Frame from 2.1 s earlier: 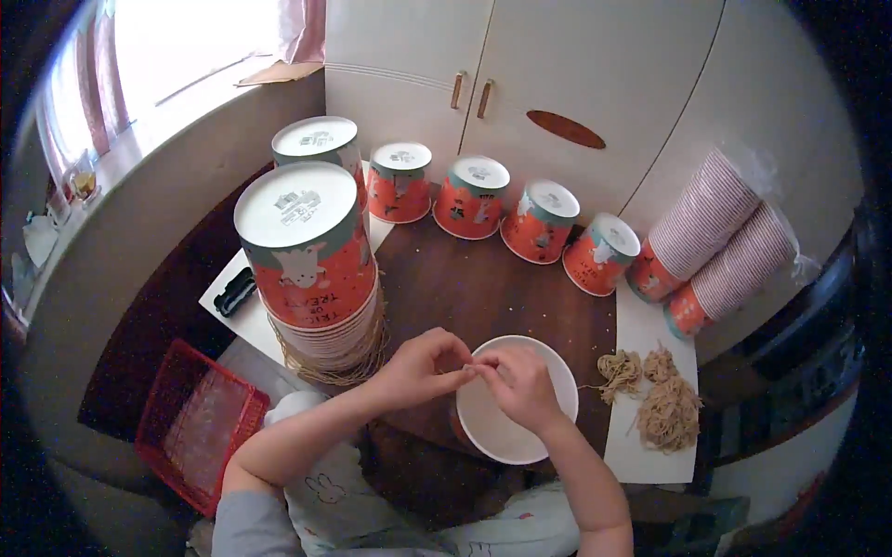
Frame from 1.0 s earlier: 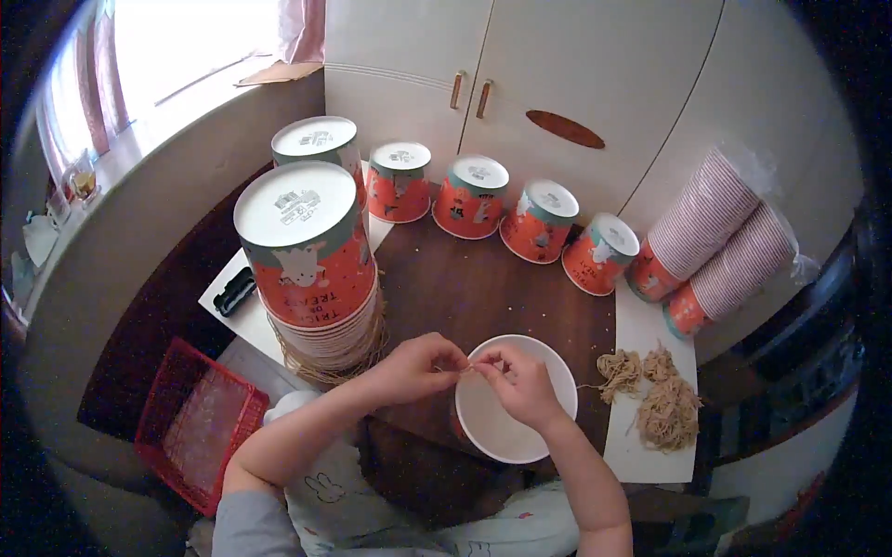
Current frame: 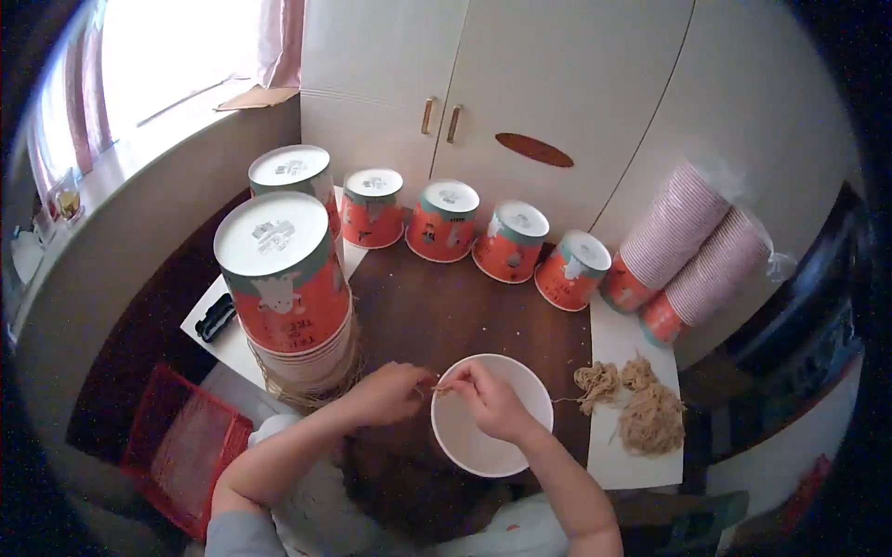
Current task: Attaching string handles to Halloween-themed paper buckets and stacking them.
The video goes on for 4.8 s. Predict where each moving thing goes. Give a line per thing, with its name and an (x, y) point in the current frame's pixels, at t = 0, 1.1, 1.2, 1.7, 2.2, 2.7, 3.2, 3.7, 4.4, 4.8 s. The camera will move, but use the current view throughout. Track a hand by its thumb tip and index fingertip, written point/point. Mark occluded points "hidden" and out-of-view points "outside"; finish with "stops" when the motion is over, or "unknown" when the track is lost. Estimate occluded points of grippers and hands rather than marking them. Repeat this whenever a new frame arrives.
piece of twine: (438, 387) (451, 383) (452, 379) (450, 380) (446, 382) (444, 383) (446, 381) (451, 377) stops
left hand: (419, 397)/(432, 383) (454, 336)/(463, 323) (437, 342)/(440, 332) (440, 387)/(445, 374) (440, 384)/(439, 379) (439, 379)/(437, 377) (435, 380)/(437, 371) (444, 381)/(442, 382) (439, 370)/(437, 370) (440, 377)/(438, 373)

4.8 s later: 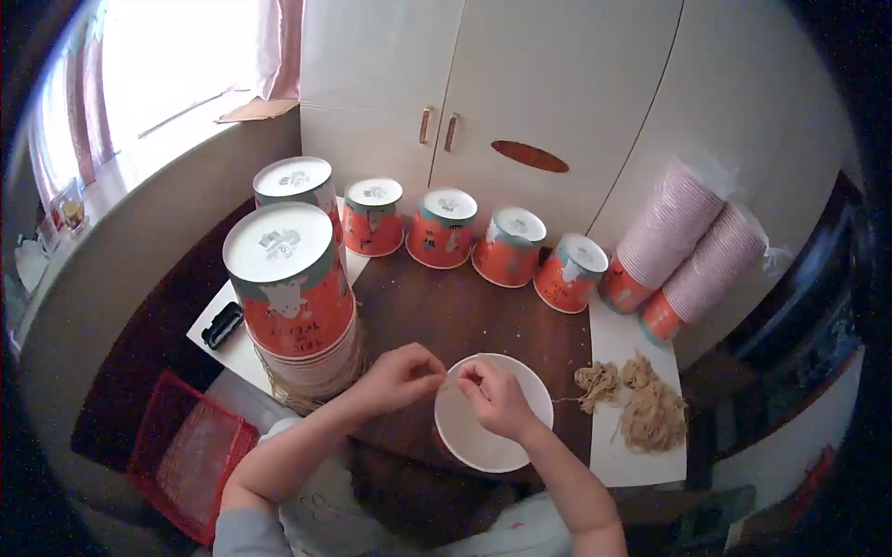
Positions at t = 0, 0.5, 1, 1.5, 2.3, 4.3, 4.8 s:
orange Halloween paper bucket: (492, 414) (496, 412) (493, 416) (490, 417) (474, 418) (517, 388) (517, 388)
piece of twine: (453, 379) (455, 385) (463, 390) (468, 385) (550, 357) (556, 397) (552, 400)
left hand: (439, 381)/(438, 377) (448, 391)/(442, 380) (440, 396)/(438, 387) (434, 400)/(434, 388) (430, 377)/(428, 372) (473, 410)/(477, 401) (477, 430)/(480, 431)
right hand: (462, 380)/(462, 376) (458, 377)/(466, 365) (470, 367)/(483, 360) (472, 362)/(488, 363) (643, 309)/(645, 292) (487, 455)/(497, 450) (466, 479)/(472, 472)

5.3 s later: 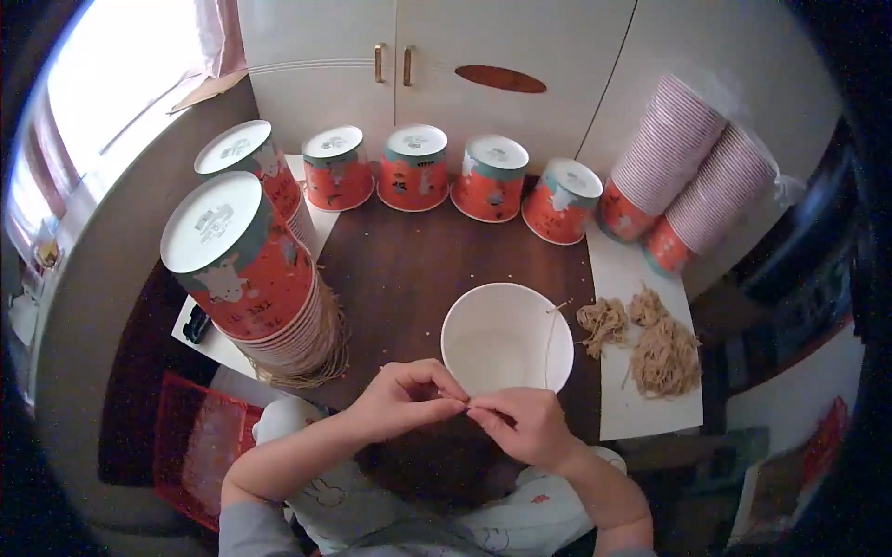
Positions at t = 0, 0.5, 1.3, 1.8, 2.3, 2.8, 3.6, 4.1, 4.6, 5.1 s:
orange Halloween paper bucket: (506, 344) (507, 348) (510, 364) (511, 365) (511, 364) (509, 342) stops
piece of twine: (546, 355) (555, 355) (550, 398) (552, 400) (553, 399) (551, 375) (558, 347) (500, 381) (485, 383) (480, 381)
left hand: (460, 406)/(465, 398) (461, 365)/(450, 382) (449, 377)/(434, 383) (450, 379)/(440, 384) (451, 380)/(437, 386) (457, 375)/(446, 384) (451, 373)/(451, 365) (412, 341)/(412, 346) (465, 380)/(470, 370) (470, 389)/(469, 388)
right hand: (473, 417)/(474, 408) (488, 382)/(484, 376) (468, 394)/(470, 386) (464, 391)/(467, 382) (462, 395)/(463, 387) (468, 404)/(474, 395) (478, 385)/(482, 365) (486, 402)/(489, 379) (497, 386)/(490, 381) (489, 386)/(488, 379)

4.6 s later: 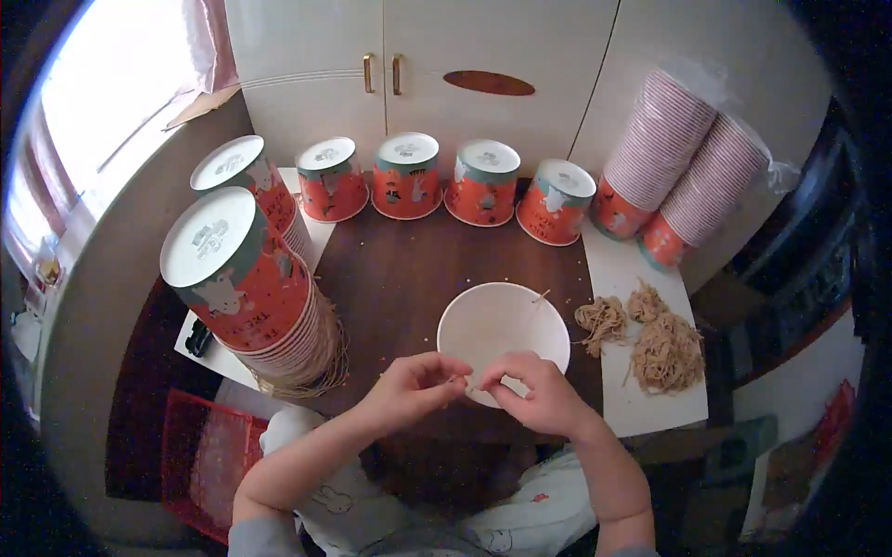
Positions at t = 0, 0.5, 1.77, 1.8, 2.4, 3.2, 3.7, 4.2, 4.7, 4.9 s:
piece of twine: (481, 386) (476, 384) (461, 393) (461, 393) (464, 387) (465, 387) (466, 379) (465, 386) stops
left hand: (461, 383)/(466, 373) (466, 392)/(465, 391) (455, 389)/(452, 375) (455, 388)/(451, 375) (451, 396)/(452, 383) (453, 393)/(456, 383) (462, 390)/(461, 373) (455, 386)/(457, 370) stops
right hand: (493, 388)/(486, 383) (486, 389)/(484, 381) (468, 398)/(467, 385) (468, 398)/(468, 386) (475, 388)/(484, 374) (473, 389)/(482, 375) (473, 387)/(481, 372) (476, 389)/(480, 380) (467, 397)/(474, 389) (465, 400)/(475, 388)

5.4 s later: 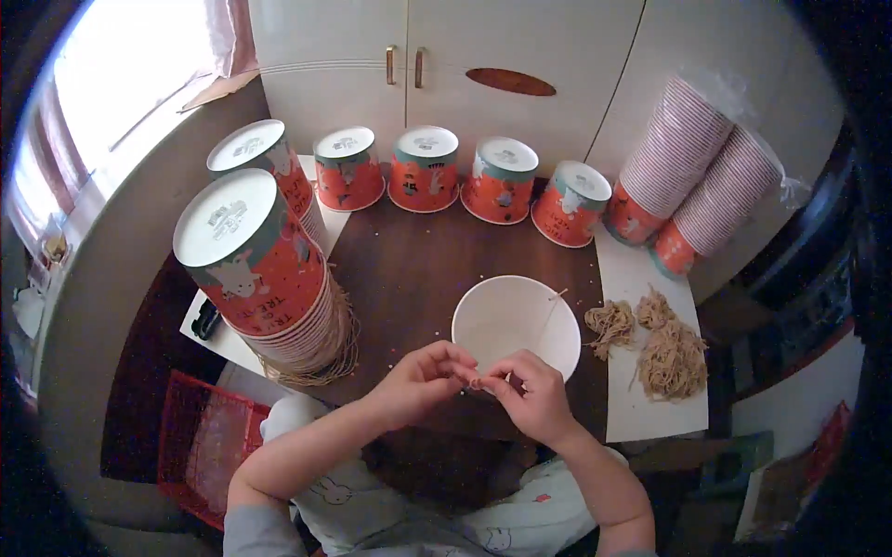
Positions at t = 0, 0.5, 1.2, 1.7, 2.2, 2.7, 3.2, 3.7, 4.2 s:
left hand: (464, 381)/(470, 365) (470, 381)/(471, 360) (457, 372)/(455, 347) (465, 388)/(466, 372) (468, 384)/(469, 382) (465, 374)/(467, 368) (467, 387)/(468, 381) (466, 385)/(465, 383) (464, 377)/(463, 374)

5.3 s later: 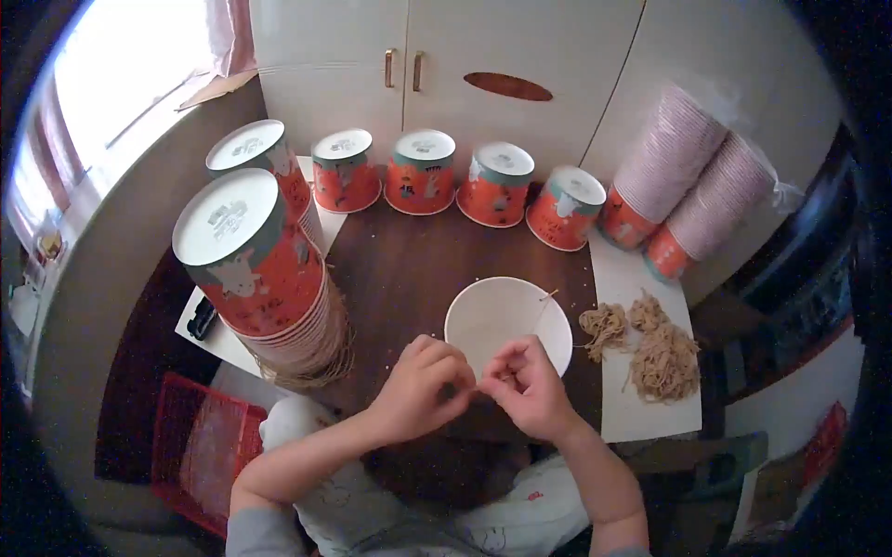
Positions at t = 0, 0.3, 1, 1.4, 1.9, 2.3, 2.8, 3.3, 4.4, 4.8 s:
orange Halloween paper bucket: (507, 337) (505, 339) (505, 337) (519, 348) (393, 182) (183, 167) (245, 215) (237, 251) (245, 262) (245, 262)
piece of twine: (481, 386) (508, 357) (534, 354) (540, 406) (316, 534) (130, 429) (245, 401) (286, 406) hidden hidden
stack of orange paper buckets: (270, 167) (270, 167) (270, 167) (270, 167) (270, 167) (270, 167) (270, 167) (270, 167) (323, 208) (500, 279)
left hand: (466, 392)/(464, 382) (466, 388)/(463, 379) (469, 390)/(468, 374) (475, 353)/(457, 372) (321, 314)/(300, 323) (148, 260)/(138, 272) (209, 290)/(204, 292) (228, 269)/(209, 247) (293, 164)/(293, 153) (478, 229)/(472, 215)
right hand: (481, 384)/(491, 359) (531, 339)/(546, 325) (554, 340)/(574, 324) (548, 373)/(565, 363) (439, 488)/(433, 496) (279, 413)/(264, 403) (320, 390)/(310, 377) (413, 452)/(399, 436) (474, 436)/(469, 424) (494, 393)/(499, 389)

